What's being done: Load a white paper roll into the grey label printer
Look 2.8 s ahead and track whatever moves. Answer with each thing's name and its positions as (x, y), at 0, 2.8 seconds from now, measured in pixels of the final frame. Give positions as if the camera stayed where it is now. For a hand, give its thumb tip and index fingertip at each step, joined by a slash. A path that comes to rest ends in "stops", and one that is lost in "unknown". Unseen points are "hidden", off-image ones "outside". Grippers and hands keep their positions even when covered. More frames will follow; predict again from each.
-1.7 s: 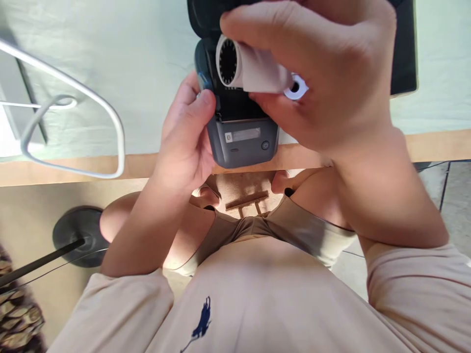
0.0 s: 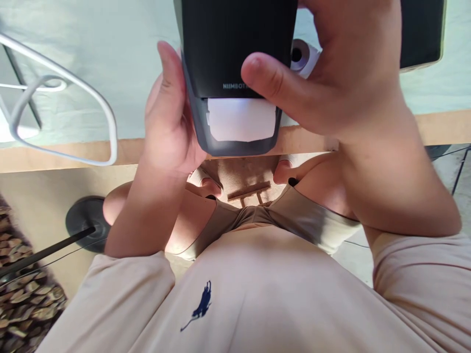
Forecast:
grey label printer: (235, 78) (237, 89)
white paper roll with black spindle: (241, 118) (258, 49)
left hand: (150, 34)/(220, 48) (198, 40)/(229, 42)
right hand: (282, 48)/(233, 17) (268, 33)/(242, 44)

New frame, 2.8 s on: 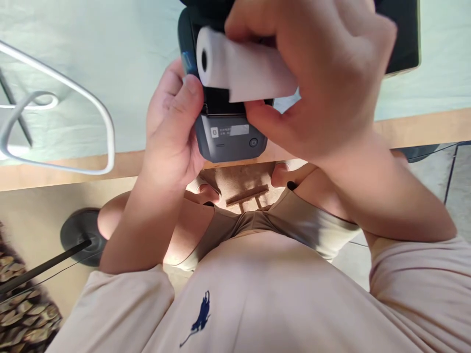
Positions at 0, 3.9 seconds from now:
white paper roll with black spindle: (247, 67) (324, 29)
left hand: (187, 60)/(218, 60) (207, 77)/(218, 63)

